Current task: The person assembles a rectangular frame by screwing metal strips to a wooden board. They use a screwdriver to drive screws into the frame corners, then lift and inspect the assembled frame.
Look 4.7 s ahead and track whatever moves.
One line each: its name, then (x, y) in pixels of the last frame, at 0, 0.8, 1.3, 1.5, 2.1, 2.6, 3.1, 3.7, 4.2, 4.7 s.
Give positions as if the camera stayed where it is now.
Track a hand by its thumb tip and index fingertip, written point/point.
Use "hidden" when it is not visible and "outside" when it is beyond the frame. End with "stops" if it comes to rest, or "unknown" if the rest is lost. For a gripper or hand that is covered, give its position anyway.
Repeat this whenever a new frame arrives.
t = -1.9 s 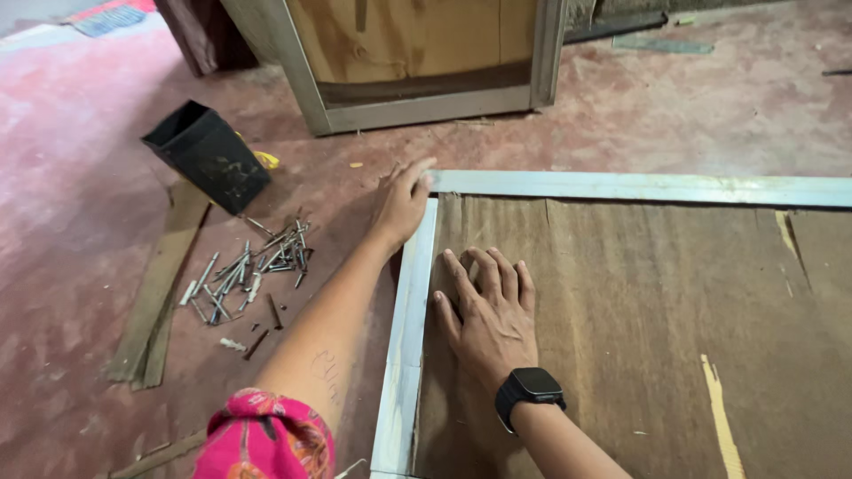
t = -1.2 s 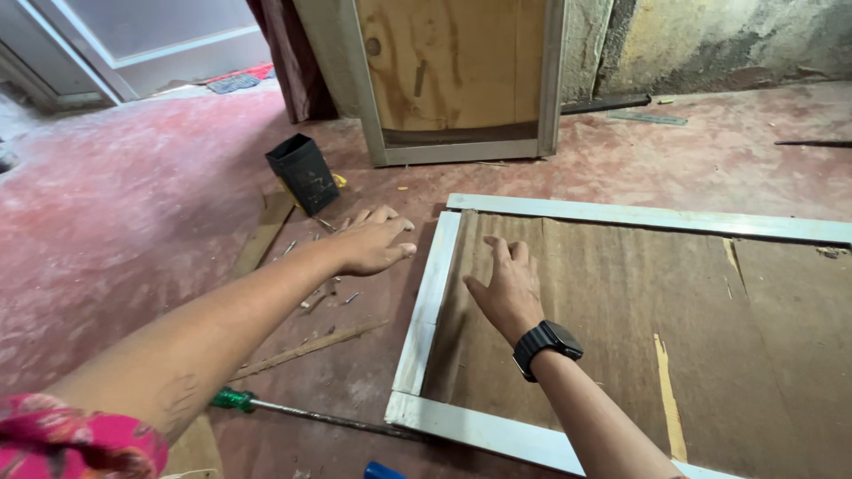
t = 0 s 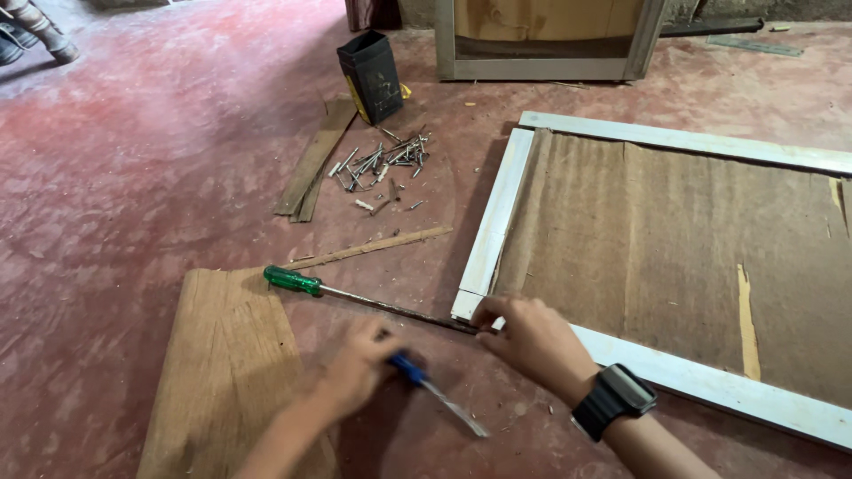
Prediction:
blue-handled screwdriver: (423, 381) (311, 279) (295, 267) (299, 260) (300, 223) (320, 234) (324, 234) (324, 228) stops
long green-handled screwdriver: (362, 301) (313, 305) (301, 334) stops
left hand: (393, 361)/(409, 346) (292, 302)/(281, 292) (296, 294)/(302, 286) (323, 262)/(313, 283) (317, 205)/(321, 240) (329, 215)/(331, 231) (332, 215)/(331, 235) (333, 213)/(335, 225) (329, 213)/(331, 229) (327, 210)/(330, 235)
right hand: (482, 338)/(480, 324) (367, 367)/(364, 355) (412, 337)/(407, 327) (430, 284)/(426, 269) (416, 187)/(414, 183) (370, 185)/(372, 158) (331, 204)/(337, 168) (345, 221)/(353, 179) (336, 182)/(319, 168) (320, 158)/(322, 155)

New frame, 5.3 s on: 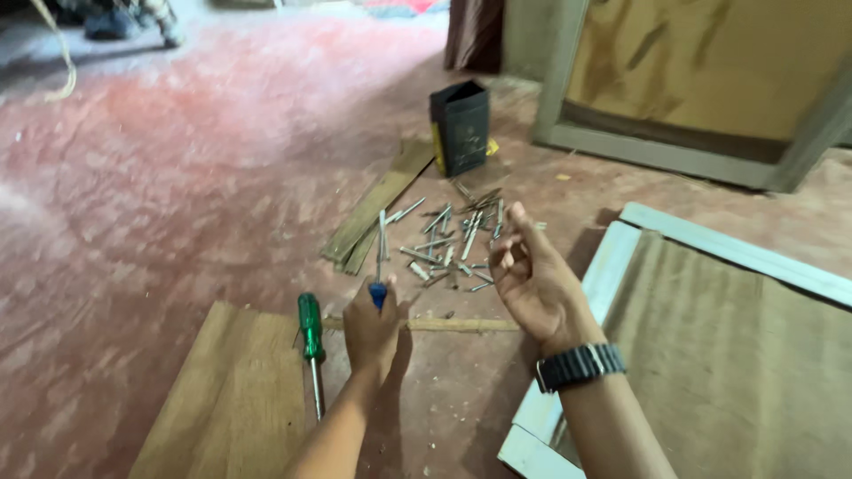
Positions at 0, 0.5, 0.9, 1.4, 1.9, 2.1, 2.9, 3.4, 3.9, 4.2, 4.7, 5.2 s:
blue-handled screwdriver: (378, 283) (453, 403) outside outside outside outside outside outside outside outside outside (482, 434)
single metal screw: (507, 237) (536, 368) (514, 463) outside (517, 476) (521, 466) (523, 465) (518, 458) (518, 457) (514, 460) (509, 446) (513, 444)
left hand: (392, 274)/(388, 293) (484, 404)/(492, 387) outside outside outside outside outside outside outside outside outside (503, 449)/(494, 441)
right hand: (521, 207)/(512, 213) (524, 382)/(540, 382) (502, 472)/(503, 453) outside (517, 477)/outside (527, 465)/(514, 470) (524, 459)/(515, 470) (526, 446)/(513, 454) (528, 448)/(513, 458) (522, 450)/(518, 462) (522, 443)/(519, 460) (523, 439)/(519, 455)

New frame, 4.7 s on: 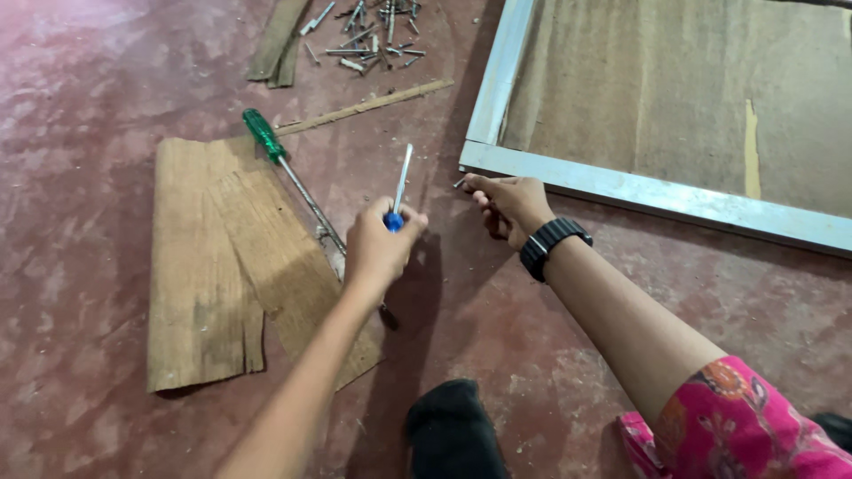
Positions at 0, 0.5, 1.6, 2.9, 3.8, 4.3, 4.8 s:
blue-handled screwdriver: (395, 216) (437, 177) (436, 187) (436, 239) (445, 242) (452, 245) (454, 246)
left hand: (426, 216)/(411, 225) (456, 182)/(448, 181) (460, 190)/(458, 195) (439, 238)/(446, 245) (443, 237)/(455, 258) (460, 239)/(467, 244) (454, 230)/(465, 240)

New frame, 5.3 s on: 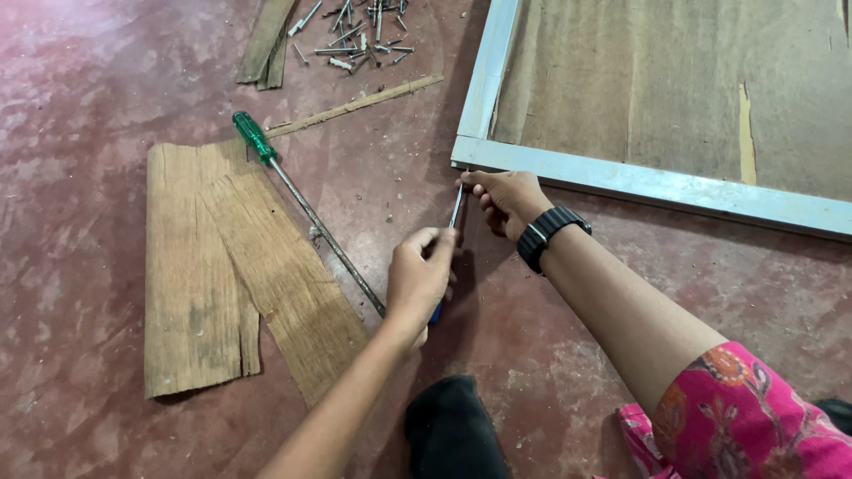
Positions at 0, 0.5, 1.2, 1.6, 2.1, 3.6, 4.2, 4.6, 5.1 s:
blue-handled screwdriver: (446, 245) (444, 248) (445, 250) (452, 251) (445, 253) (453, 241) (428, 245) (419, 212) (426, 178)
left hand: (452, 235)/(458, 241) (445, 241)/(456, 238) (449, 235)/(461, 237) (462, 233)/(465, 233) (437, 245)/(464, 249) (441, 241)/(460, 252) (436, 247)/(440, 267) (452, 210)/(442, 224) (463, 186)/(437, 195)
right hand: (465, 173)/(463, 183) (465, 177)/(462, 186) (467, 176)/(459, 185) (461, 180)/(459, 189) (465, 178)/(460, 187) (452, 213)/(457, 233) (487, 182)/(492, 194) (472, 181)/(483, 188) (466, 175)/(470, 190)

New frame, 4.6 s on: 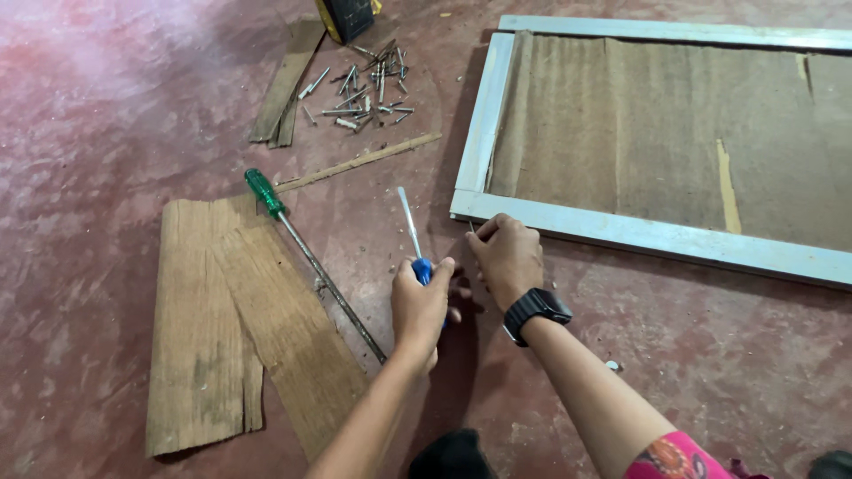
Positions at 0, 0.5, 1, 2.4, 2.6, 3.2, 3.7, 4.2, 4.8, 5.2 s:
blue-handled screwdriver: (421, 261) (427, 231) (430, 227) (430, 219) (430, 214) (426, 210) (434, 212) (434, 216) (444, 230) (438, 231)
left hand: (450, 259)/(442, 273) (461, 238)/(438, 246) (454, 236)/(434, 239) (456, 223)/(441, 227) (455, 225)/(441, 223) (454, 226)/(441, 219) (457, 226)/(445, 220) (451, 228)/(437, 221) (466, 238)/(453, 236) (465, 235)/(449, 238)
right hand: (469, 234)/(479, 240) (464, 228)/(468, 242) (462, 227)/(465, 236) (483, 223)/(472, 186) stops

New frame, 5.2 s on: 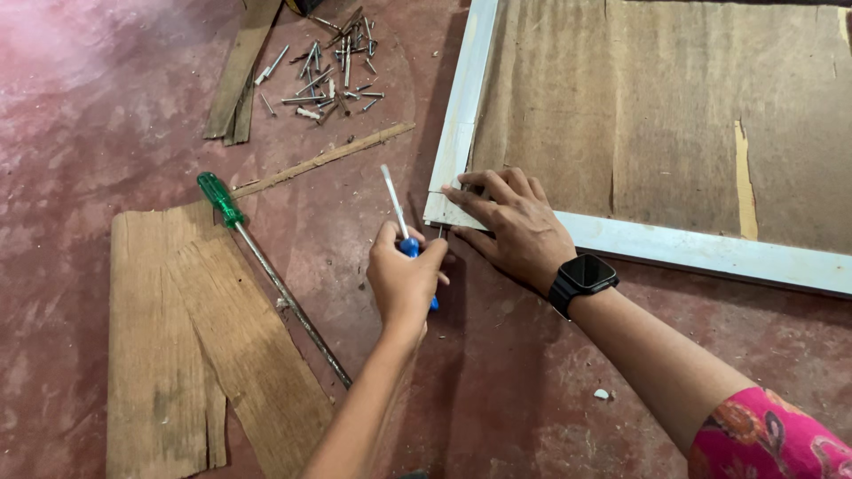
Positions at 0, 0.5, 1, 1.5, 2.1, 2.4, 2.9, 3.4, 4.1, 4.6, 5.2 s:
blue-handled screwdriver: (407, 241) (417, 241) (412, 241) (399, 257) (404, 240) (403, 236) (402, 241) (396, 242) (397, 238) (397, 247) (396, 249)
left hand: (440, 243)/(420, 248) (434, 234)/(417, 238) (438, 234)/(422, 238) (434, 245)/(414, 244) (432, 235)/(415, 229) (431, 233)/(413, 228) (430, 234)/(414, 226) (427, 234)/(410, 232) (426, 226)/(408, 228) (423, 238)/(413, 232) (422, 236)/(411, 238)
right hand: (456, 232)/(446, 187) (455, 234)/(445, 190) (455, 233)/(444, 188) (455, 233)/(445, 192) (455, 235)/(446, 194) (457, 237)/(445, 195) (456, 235)/(446, 192) (456, 236)/(446, 195) (455, 238)/(446, 195) (435, 240)/(452, 199) (446, 234)/(448, 197)

